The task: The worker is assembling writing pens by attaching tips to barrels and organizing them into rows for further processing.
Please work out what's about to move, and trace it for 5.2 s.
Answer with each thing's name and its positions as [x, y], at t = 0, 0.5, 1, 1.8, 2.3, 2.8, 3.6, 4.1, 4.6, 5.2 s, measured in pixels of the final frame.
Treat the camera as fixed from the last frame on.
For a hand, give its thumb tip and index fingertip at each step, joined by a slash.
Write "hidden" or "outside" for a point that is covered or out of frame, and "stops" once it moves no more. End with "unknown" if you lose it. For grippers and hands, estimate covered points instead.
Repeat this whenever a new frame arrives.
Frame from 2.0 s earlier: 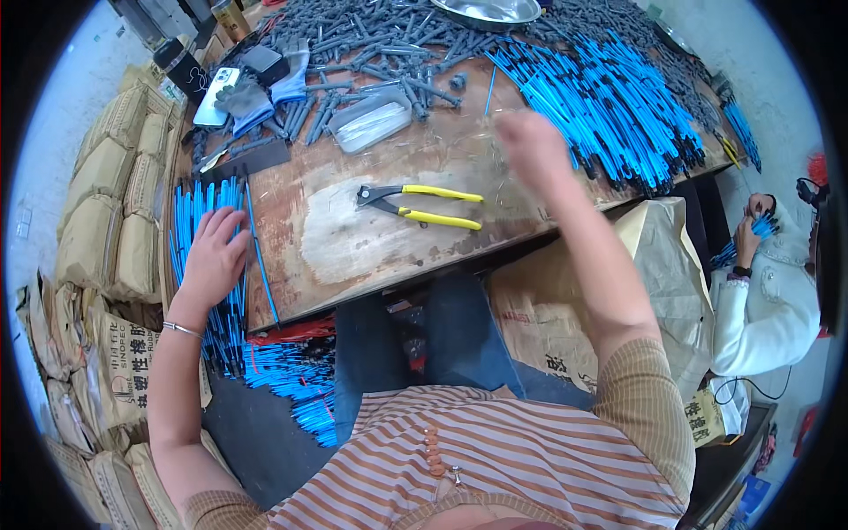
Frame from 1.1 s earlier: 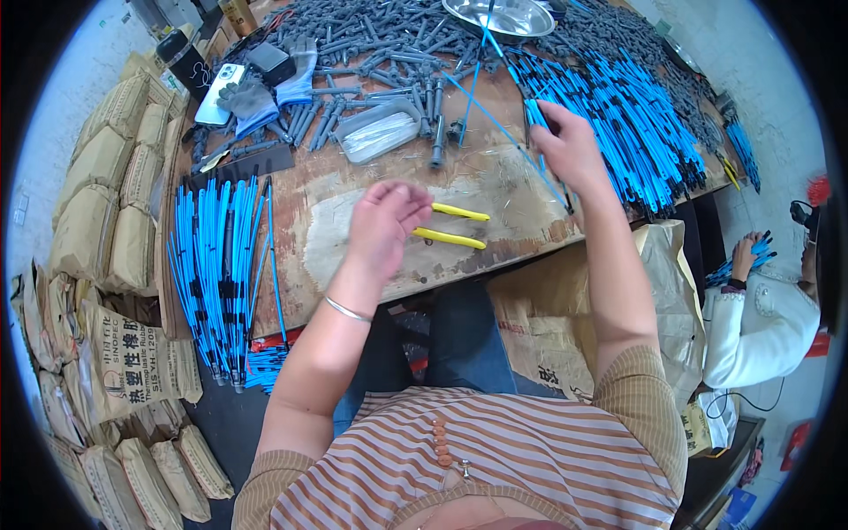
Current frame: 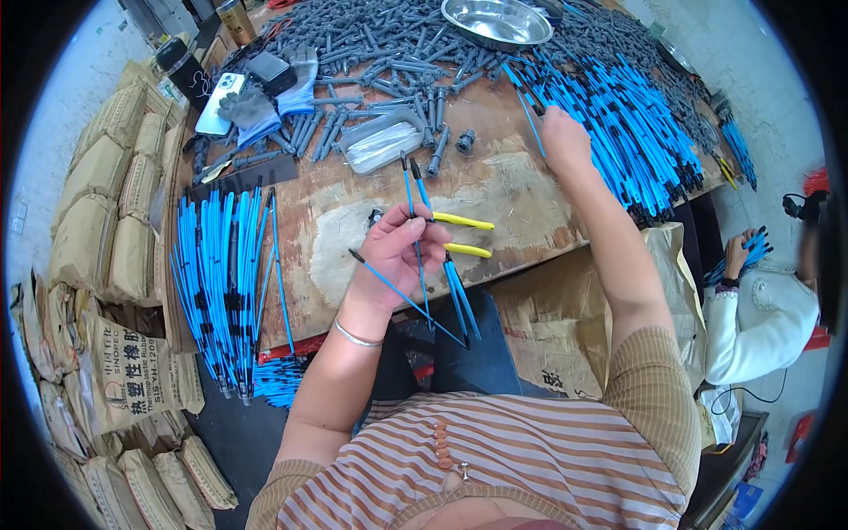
bunch of blue ribs with black tips: [429, 245] [435, 259] [464, 228] [459, 252] [434, 257] [435, 257] [446, 281] [417, 297] [409, 260] [447, 251]
left hand: [417, 225]/[424, 208] [431, 215]/[433, 188] [485, 213]/[478, 193] [444, 232]/[453, 214] [413, 218]/[421, 199] [413, 218]/[424, 203] [430, 267]/[441, 260] [406, 278]/[418, 263] [383, 231]/[394, 215] [433, 229]/[441, 205]
right hand: [546, 121]/[552, 119] [516, 233]/[500, 215] [530, 229]/[522, 236] [593, 132]/[602, 129] [567, 135]/[570, 134] [593, 99]/[577, 91] [585, 123]/[597, 122] [581, 125]/[590, 121] [578, 130]/[575, 116] [499, 244]/[506, 249]

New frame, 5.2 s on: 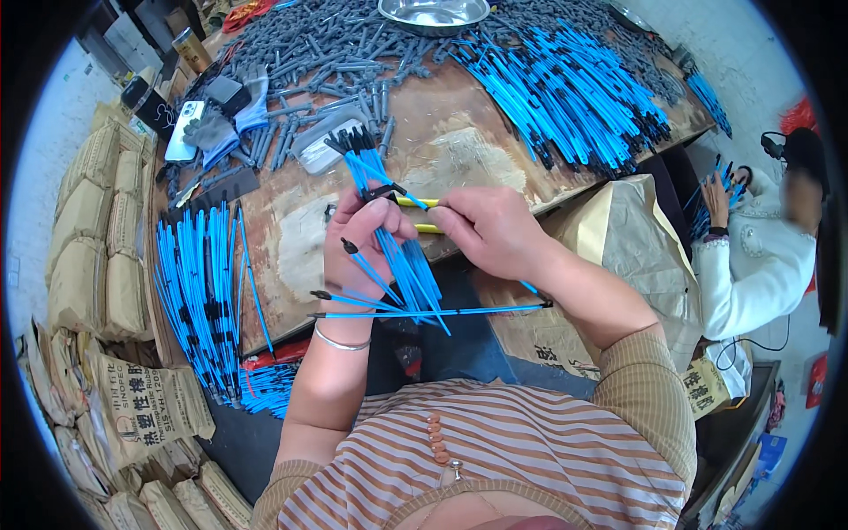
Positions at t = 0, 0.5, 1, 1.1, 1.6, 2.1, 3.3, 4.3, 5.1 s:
bunch of blue ribs with black tips: [391, 228] [376, 249] [386, 230] [384, 228] [395, 233] [368, 276] [370, 253] [366, 307] [346, 305]
left hand: [373, 208]/[377, 185] [355, 236]/[362, 217] [345, 211]/[348, 192] [353, 205]/[351, 187] [384, 213]/[375, 182] [361, 264]/[360, 227] [359, 254]/[362, 227] [363, 309]/[354, 273] [354, 294]/[343, 271]
right hand: [443, 215]/[453, 219] [568, 70]/[575, 71] [447, 219]/[456, 220] [449, 226]/[456, 225] [567, 72]/[568, 68] [579, 63]/[580, 55] [478, 115]/[468, 99] [423, 306]/[424, 308] [416, 295]/[405, 277]

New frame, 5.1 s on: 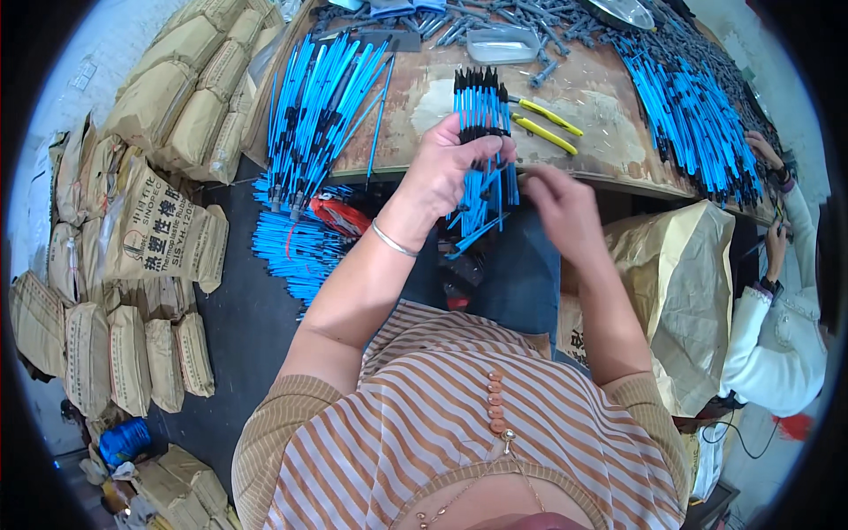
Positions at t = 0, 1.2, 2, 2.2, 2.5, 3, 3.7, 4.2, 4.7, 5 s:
bunch of blue ribs with black tips: [482, 152] [460, 167] stops
left hand: [496, 145]/[496, 123] [470, 156]/[476, 148] [469, 159]/[474, 148] [468, 158]/[473, 147] [469, 159]/[474, 148] [468, 159]/[475, 149] [463, 147]/[475, 148] [464, 146]/[476, 147] [467, 150]/[478, 147] [468, 155]/[479, 151]
right hand: [537, 184]/[533, 166] [510, 43]/[510, 41] [519, 123]/[492, 108] [525, 121]/[497, 104] [525, 122]/[497, 103] [523, 122]/[494, 104] [512, 121]/[490, 109] [511, 121]/[487, 106] [518, 116]/[489, 100] [507, 115]/[483, 103]

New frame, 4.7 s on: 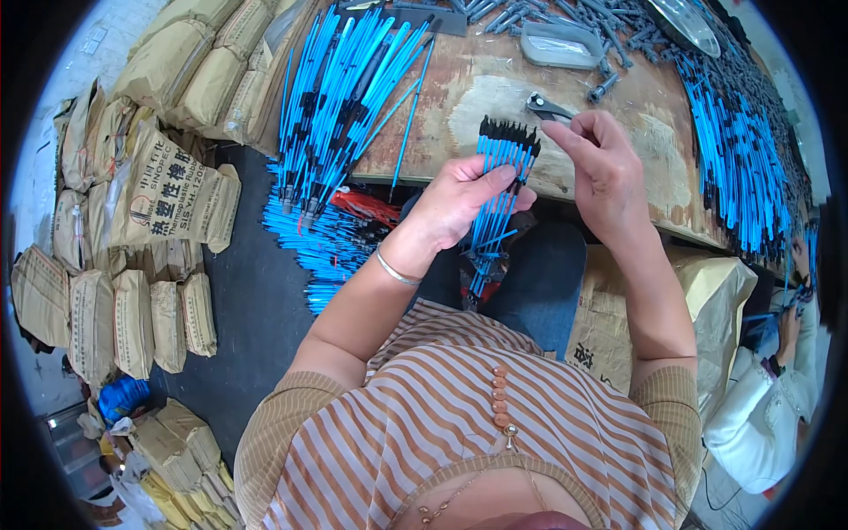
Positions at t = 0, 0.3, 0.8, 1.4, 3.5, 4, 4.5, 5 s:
bunch of blue ribs with black tips: [498, 192] [497, 192] [498, 194] [500, 202] [502, 210] stops
thin metal wire: [533, 126] [529, 127] [520, 124] hidden [497, 188] [506, 181] [511, 184] [504, 184]
left hand: [510, 175]/[523, 171] [510, 180]/[523, 175] [514, 187]/[524, 175] [517, 199]/[528, 186] [516, 212]/[532, 202] stops
right hand: [576, 149]/[548, 125] [564, 144]/[540, 127] [569, 143]/[539, 127] [587, 90]/[594, 29] [606, 187]/[583, 167] [590, 186]/[574, 165] [581, 183]/[568, 164] [571, 180]/[553, 163]

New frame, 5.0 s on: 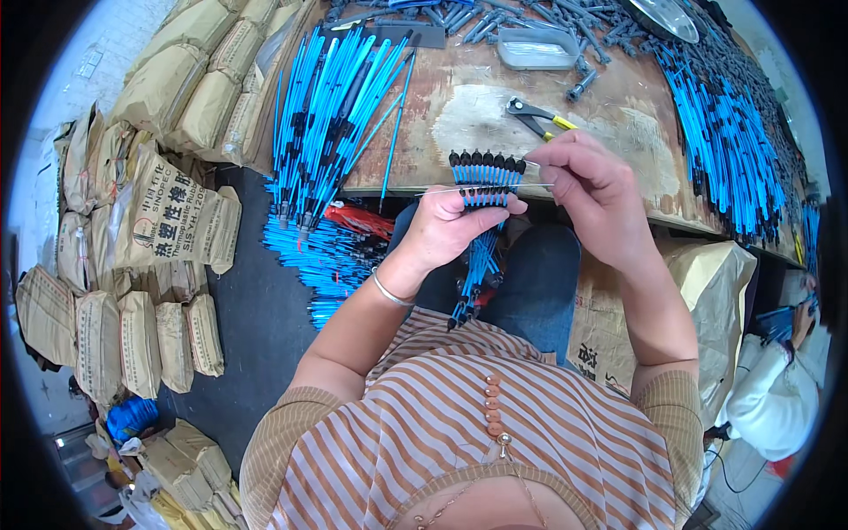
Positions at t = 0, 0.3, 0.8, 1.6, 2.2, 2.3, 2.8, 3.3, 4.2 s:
bunch of blue ribs with black tips: [484, 212] [482, 214] [481, 218] [487, 224] [485, 218] [486, 213] [462, 131] [486, 257] [495, 254]
thin metal wire: [486, 187] [483, 189] [481, 192] [491, 193] [489, 192] [490, 185] [484, 260] [473, 357] [477, 323]
thin metal wire: [526, 162] [513, 159] [498, 164] [496, 167] [506, 158] [503, 152] [503, 232] [497, 322] [511, 268]
left hand: [502, 215]/[516, 200] [501, 217]/[514, 204] [502, 220]/[516, 207] [504, 222]/[518, 209] [504, 216]/[517, 201] [502, 211]/[515, 196] [454, 62]/[473, 45] [498, 291]/[516, 280] [493, 275]/[500, 265]
right hand: [548, 176]/[528, 161] [540, 175]/[519, 156] [528, 180]/[506, 160] [521, 186]/[500, 165] [550, 174]/[537, 148] [558, 171]/[547, 142] [585, 138]/[586, 122] [529, 41]/[536, 41] [576, 187]/[567, 177]

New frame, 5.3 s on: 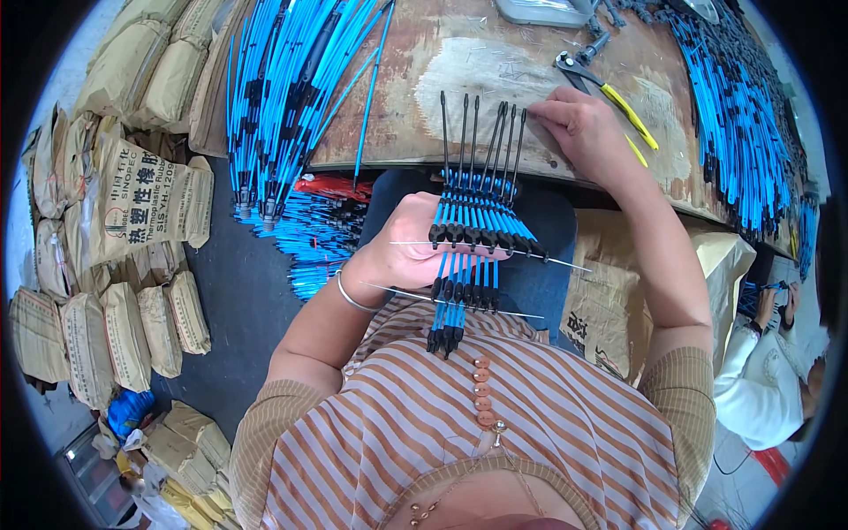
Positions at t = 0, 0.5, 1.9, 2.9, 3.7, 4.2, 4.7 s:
bunch of blue ribs with black tips: [477, 225] [472, 216] [472, 207] [469, 199] [472, 197] [469, 192] [469, 191]
thin metal wire: [457, 303] [453, 281] [455, 262] [452, 252] [456, 248] [447, 238] [446, 235]
thin metal wire: [490, 249] [488, 227] [489, 211] [485, 196] [488, 191] [483, 182] [480, 181]
thin metal wire: [525, 109] [518, 99] [514, 104] [506, 97] [519, 98] [506, 95] [475, 86]
left hand: [485, 254]/[495, 245] [484, 247]/[497, 233] [485, 249]/[499, 236] [485, 240]/[498, 230] [484, 234]/[498, 226] stops
right hand: [546, 117]/[537, 109] [540, 104]/[531, 97] [545, 104]/[523, 102] [537, 99]/[521, 98] [557, 109]/[539, 107] [540, 100]/[526, 100] [523, 94]/[498, 89]

